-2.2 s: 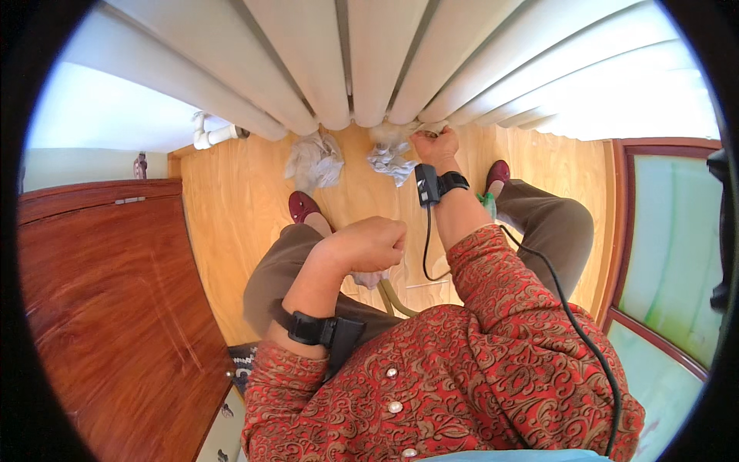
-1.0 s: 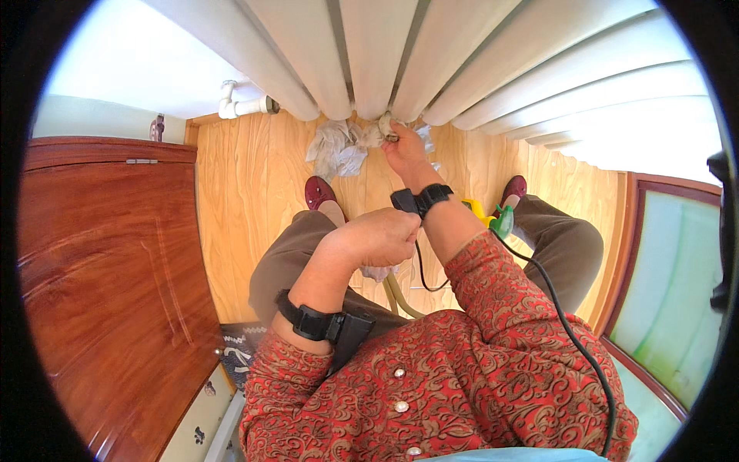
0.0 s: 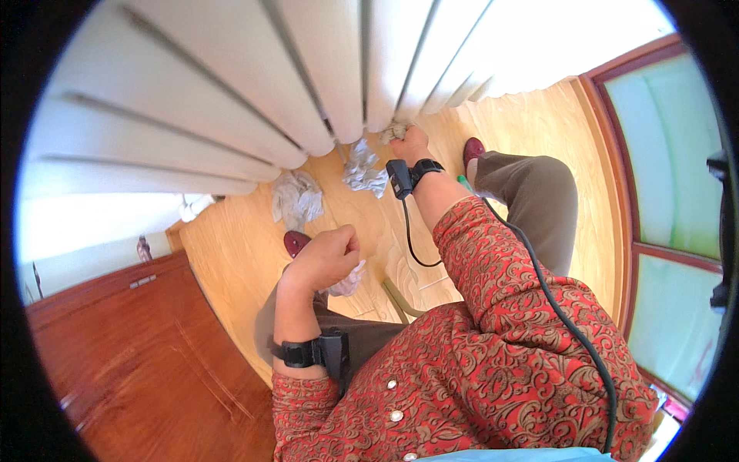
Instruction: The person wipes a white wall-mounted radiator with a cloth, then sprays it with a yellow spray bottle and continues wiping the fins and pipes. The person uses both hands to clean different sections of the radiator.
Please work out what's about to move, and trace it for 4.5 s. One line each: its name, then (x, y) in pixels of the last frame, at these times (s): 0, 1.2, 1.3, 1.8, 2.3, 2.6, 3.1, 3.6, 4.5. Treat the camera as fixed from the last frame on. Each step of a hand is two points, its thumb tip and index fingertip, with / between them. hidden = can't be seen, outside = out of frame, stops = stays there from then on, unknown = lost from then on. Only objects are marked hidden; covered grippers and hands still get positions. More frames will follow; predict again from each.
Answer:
dirty beige cloth: (394, 132) (495, 101) (511, 98) (516, 98) (451, 104) (420, 113) (371, 159) (320, 181) (255, 194)
pink and white cloth: (348, 278) (371, 235) (367, 239) (374, 234) (369, 241) (358, 247) (372, 264) (350, 235) (302, 212)
left hand: (355, 252)/(350, 250) (367, 230)/(364, 226) (362, 232)/(359, 227) (372, 224)/(369, 219) (374, 222)/(374, 215) (365, 216)/(361, 211) (365, 214)/(351, 184) (312, 190)/(313, 170) (258, 193)/(263, 185)
right hand: (389, 140)/(396, 132) (487, 105)/(494, 105) (506, 100)/(509, 98) (526, 94)/(522, 87) (460, 93)/(452, 92) (442, 103)/(421, 97) (389, 127)/(358, 126) (325, 163)/(315, 160) (312, 220)/(304, 186)

